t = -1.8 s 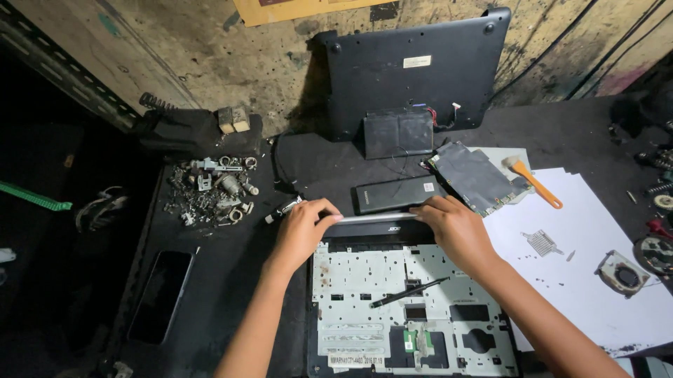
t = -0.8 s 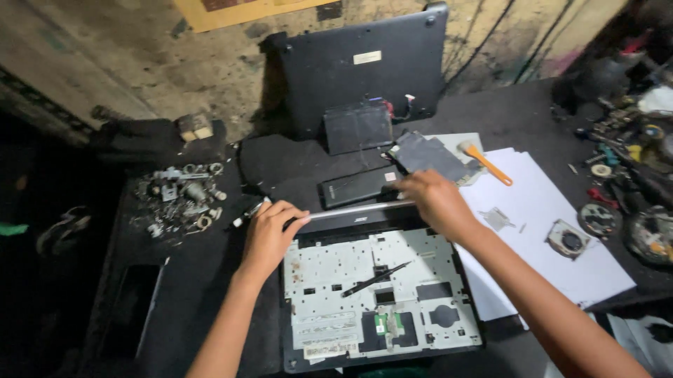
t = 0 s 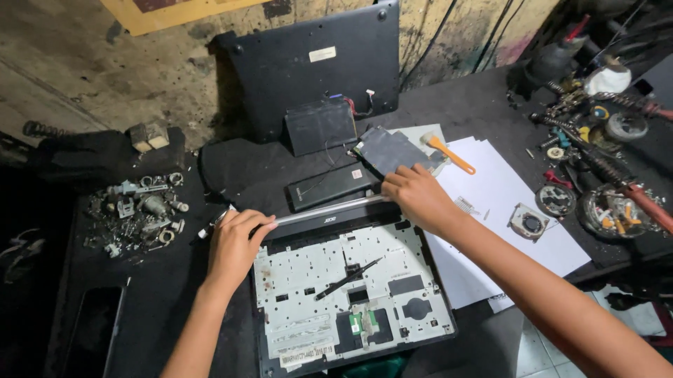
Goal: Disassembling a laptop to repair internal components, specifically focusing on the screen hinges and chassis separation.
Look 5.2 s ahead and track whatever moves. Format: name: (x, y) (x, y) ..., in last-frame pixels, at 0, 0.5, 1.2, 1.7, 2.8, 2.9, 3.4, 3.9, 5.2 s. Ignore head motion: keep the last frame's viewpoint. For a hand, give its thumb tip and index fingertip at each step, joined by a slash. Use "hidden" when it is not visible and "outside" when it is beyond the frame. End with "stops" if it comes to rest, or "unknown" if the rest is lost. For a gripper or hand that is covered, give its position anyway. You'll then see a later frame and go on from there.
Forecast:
left hand: (275, 223)/(273, 224) (274, 227)/(273, 224) (274, 224)/(273, 222) (275, 225)/(273, 224) (277, 224)/(272, 225) (276, 223)/(270, 224) (285, 219)/(282, 218) (285, 217)/(282, 220) (295, 217)/(292, 218)
right hand: (387, 197)/(387, 194) (399, 189)/(398, 187) (388, 196)/(388, 189) (387, 195)/(389, 190) (385, 197)/(383, 194) (385, 198)/(384, 195) (381, 197)/(382, 191) (379, 199)/(386, 192) (353, 204)/(354, 200)

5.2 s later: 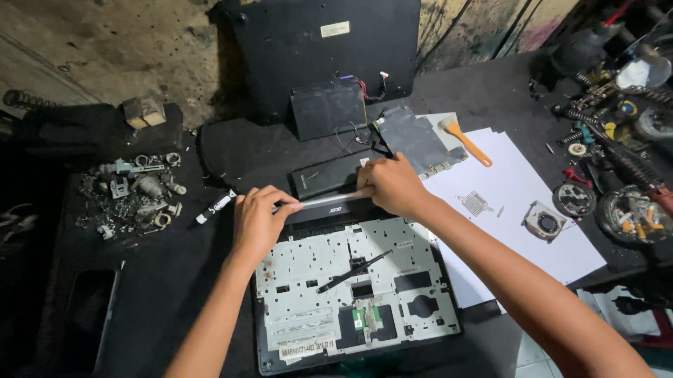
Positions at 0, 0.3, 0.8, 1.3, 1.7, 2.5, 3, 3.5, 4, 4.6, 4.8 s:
left hand: (299, 206)/(296, 207) (278, 207)/(277, 206) (278, 213)/(278, 208) (288, 209)/(292, 200) (315, 204)/(307, 204) (308, 209)/(306, 197) (256, 208)/(258, 198) (247, 265)/(231, 229) (237, 281)/(235, 260) (295, 293)/(259, 244) (296, 289)/(257, 238)
right hand: (361, 195)/(362, 191) (336, 198)/(340, 194) (309, 204)/(315, 201) (326, 202)/(326, 194) (346, 196)/(352, 186) (387, 223)/(385, 212) (453, 294)/(449, 288) (423, 291)/(419, 278) (410, 280)/(408, 264) (407, 256)/(416, 211) (406, 247)/(414, 204)

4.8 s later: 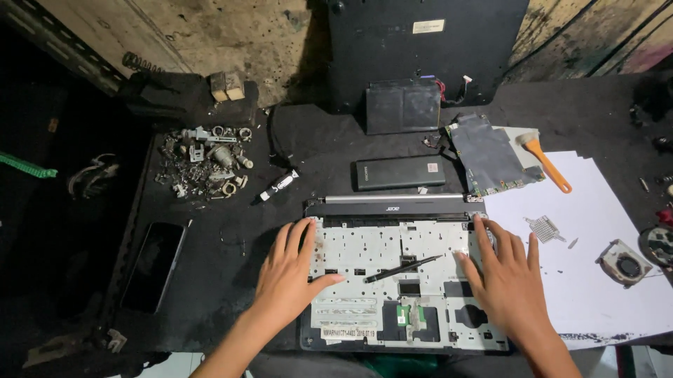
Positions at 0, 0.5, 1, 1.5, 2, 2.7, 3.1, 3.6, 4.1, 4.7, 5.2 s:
left hand: (342, 278)/(313, 221) (343, 264)/(316, 211) (340, 257)/(317, 211) (309, 211)/(314, 208) (311, 214)/(308, 205) (307, 212)/(307, 205) (310, 209)/(306, 199) (311, 211)/(311, 199) (309, 210)/(306, 203) (312, 200)/(305, 206) (313, 198)/(303, 208)
right hand: (461, 259)/(477, 216) (459, 243)/(476, 205) (459, 239)/(474, 207) (329, 233)/(320, 215) (325, 232)/(321, 218) (328, 230)/(323, 220) (324, 230)/(320, 215) (326, 229)/(323, 216) (329, 231)/(324, 217) stops

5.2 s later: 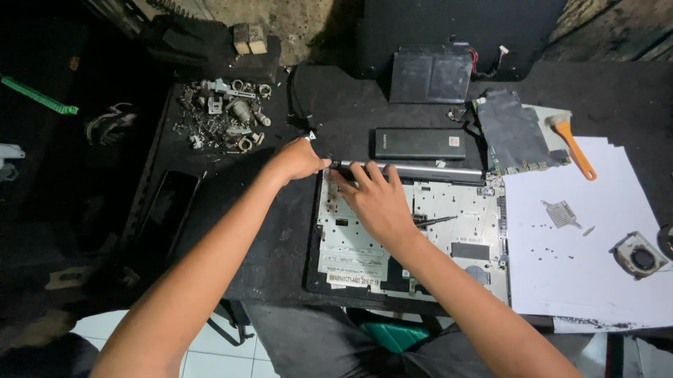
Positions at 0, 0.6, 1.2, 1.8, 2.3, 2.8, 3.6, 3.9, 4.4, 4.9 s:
opened Acer laptop chassis: (410, 237) (406, 238) (419, 234) (404, 236) (412, 235) (405, 241) (401, 243) (402, 243) (396, 243) (396, 241)
left hand: (327, 162)/(316, 171) (324, 163)/(319, 167) (439, 190)/(445, 173) (483, 184)/(473, 173) (427, 178)/(434, 162) (309, 192)/(308, 167) (313, 187)/(314, 176) (314, 188)/(314, 175) (310, 191)/(309, 173) (310, 190)/(310, 171)
right hand: (344, 194)/(340, 180) (347, 194)/(334, 167) (506, 212)/(502, 192) (498, 216)/(493, 193) (514, 200)/(518, 189) (490, 196)/(495, 177) (487, 193)/(487, 180) (487, 190)/(487, 180) (483, 185)/(485, 175) (487, 183)/(486, 178)

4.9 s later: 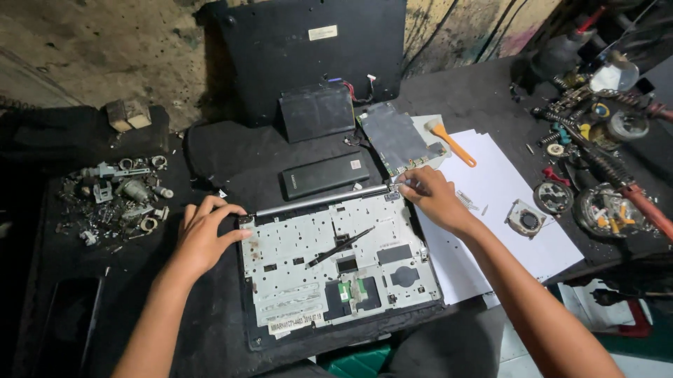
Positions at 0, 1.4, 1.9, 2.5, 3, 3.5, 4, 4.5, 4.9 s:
thin black screwdriver: (340, 247) (340, 247) (340, 247) (341, 247) (328, 254) (468, 272) (521, 275) (514, 270) (517, 292)
left hand: (247, 234)/(243, 217) (219, 306)/(223, 302) (203, 245)/(203, 235) (324, 263)/(316, 259) (308, 262)/(305, 266) (435, 316)/(428, 325) (412, 315)/(416, 316) (409, 308)/(414, 314) (436, 296)/(438, 292)
right hand: (399, 188)/(400, 183) (486, 221)/(483, 215) (460, 287)/(454, 281) (468, 307)/(464, 300) (470, 317)/(464, 308) (458, 295)/(458, 280) (526, 279)/(518, 265) (522, 274)/(512, 262) (537, 294)/(516, 283)

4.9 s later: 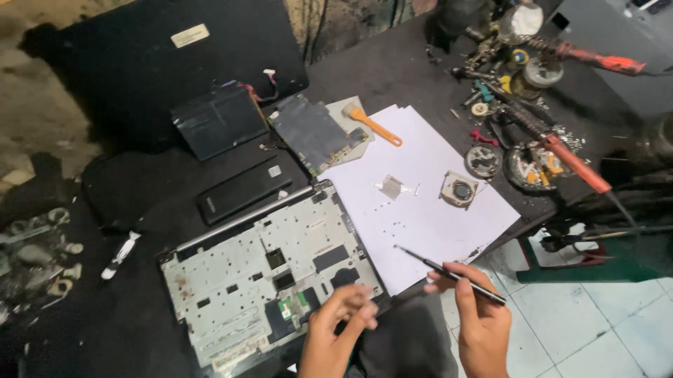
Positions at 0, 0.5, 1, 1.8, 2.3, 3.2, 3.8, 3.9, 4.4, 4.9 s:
thin black screwdriver: (450, 275) (412, 329) (386, 332) (347, 336) (350, 289) (330, 166) stops
left hand: (367, 301)/(374, 292) (329, 319)/(334, 313) (310, 339)/(308, 330) (309, 336)/(313, 322) (313, 318)/(302, 285) (308, 286)/(295, 249) (308, 287)/(295, 251) (308, 288)/(295, 251) (310, 289)/(297, 251) (310, 291)/(303, 255)
right hand: (463, 278)/(446, 268) (418, 327)/(399, 314) (430, 320)/(376, 313) (338, 342)/(320, 338) (339, 286)/(366, 296) (326, 178)/(333, 156) (324, 182)/(326, 156) (323, 179)/(324, 153) (320, 184)/(324, 154) (321, 186)/(325, 159)

